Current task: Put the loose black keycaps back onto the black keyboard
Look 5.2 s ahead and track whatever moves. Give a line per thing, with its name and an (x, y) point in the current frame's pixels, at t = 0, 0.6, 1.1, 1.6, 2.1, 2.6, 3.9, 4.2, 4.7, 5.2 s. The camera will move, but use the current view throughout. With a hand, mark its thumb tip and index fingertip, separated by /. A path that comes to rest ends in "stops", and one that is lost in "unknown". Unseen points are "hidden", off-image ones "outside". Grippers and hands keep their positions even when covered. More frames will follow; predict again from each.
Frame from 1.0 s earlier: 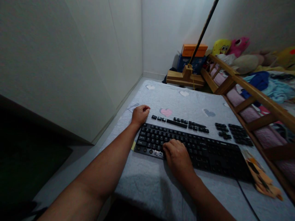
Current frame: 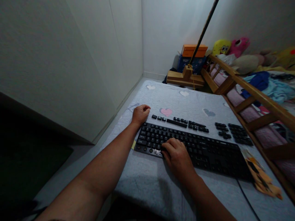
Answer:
right hand: (165, 149)/(161, 149) (166, 149)/(162, 153) (165, 149)/(161, 152) (164, 149)/(160, 153) (165, 149)/(160, 152) (164, 148)/(160, 150) (164, 149)/(161, 153) (164, 149)/(161, 155) (181, 129)/(177, 128) (176, 119)/(174, 118)

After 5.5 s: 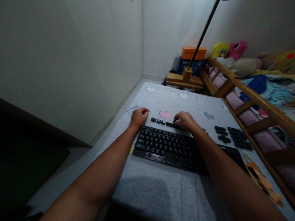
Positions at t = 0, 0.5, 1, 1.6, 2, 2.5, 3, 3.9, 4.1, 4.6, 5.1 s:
black keycap: (175, 122) (171, 145) (168, 153) stops
right hand: (176, 123)/(174, 123) (173, 147)/(171, 145) (171, 155)/(167, 153) (169, 155)/(166, 154) (169, 155)/(166, 155) (169, 154)/(166, 155) (170, 153)/(166, 157) (170, 154)/(166, 160) (170, 154)/(166, 158) (186, 127)/(184, 126) (180, 123)/(178, 121)

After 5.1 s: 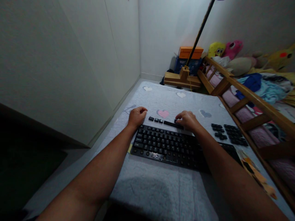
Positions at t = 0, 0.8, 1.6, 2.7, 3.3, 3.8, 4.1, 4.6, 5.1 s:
black keycap: (176, 121) (175, 136) (170, 152) stops
right hand: (177, 121)/(175, 120) (177, 137)/(174, 136) (173, 154)/(169, 153) (171, 153)/(169, 156) (171, 153)/(169, 160) stops

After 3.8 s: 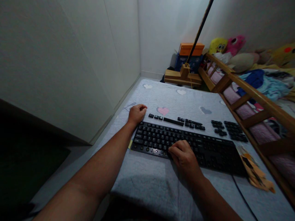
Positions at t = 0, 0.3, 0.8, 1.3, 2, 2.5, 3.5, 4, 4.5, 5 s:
right hand: (171, 149)/(169, 156) (171, 149)/(169, 156) (170, 149)/(169, 156) (170, 149)/(170, 157) (170, 149)/(169, 155) (180, 146)/(175, 145) (180, 119)/(179, 118) (185, 117)/(182, 118) (181, 119)/(179, 119) (180, 119)/(177, 119)

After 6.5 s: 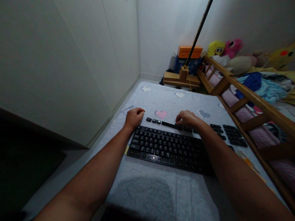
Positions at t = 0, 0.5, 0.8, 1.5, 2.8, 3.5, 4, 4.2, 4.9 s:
black keycap: (177, 123) (177, 123) (177, 122) (177, 121) (176, 119) (179, 121) (174, 154) stops
right hand: (179, 124)/(177, 124) (179, 124)/(177, 125) (179, 122)/(177, 122) (178, 120)/(176, 122) (179, 118)/(175, 119) (181, 123)/(177, 121) (177, 157)/(172, 155) stops

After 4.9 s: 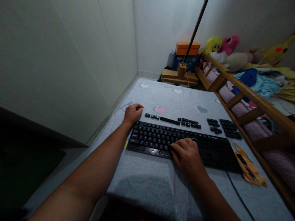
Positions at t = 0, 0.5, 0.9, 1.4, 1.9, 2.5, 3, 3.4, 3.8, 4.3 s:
right hand: (174, 150)/(169, 148) (172, 149)/(170, 151) (172, 149)/(169, 150) (171, 148)/(169, 149) (172, 146)/(170, 149) (173, 145)/(171, 147) (172, 146)/(170, 148) (175, 144)/(173, 146) (186, 123)/(183, 123) (181, 119)/(179, 118)

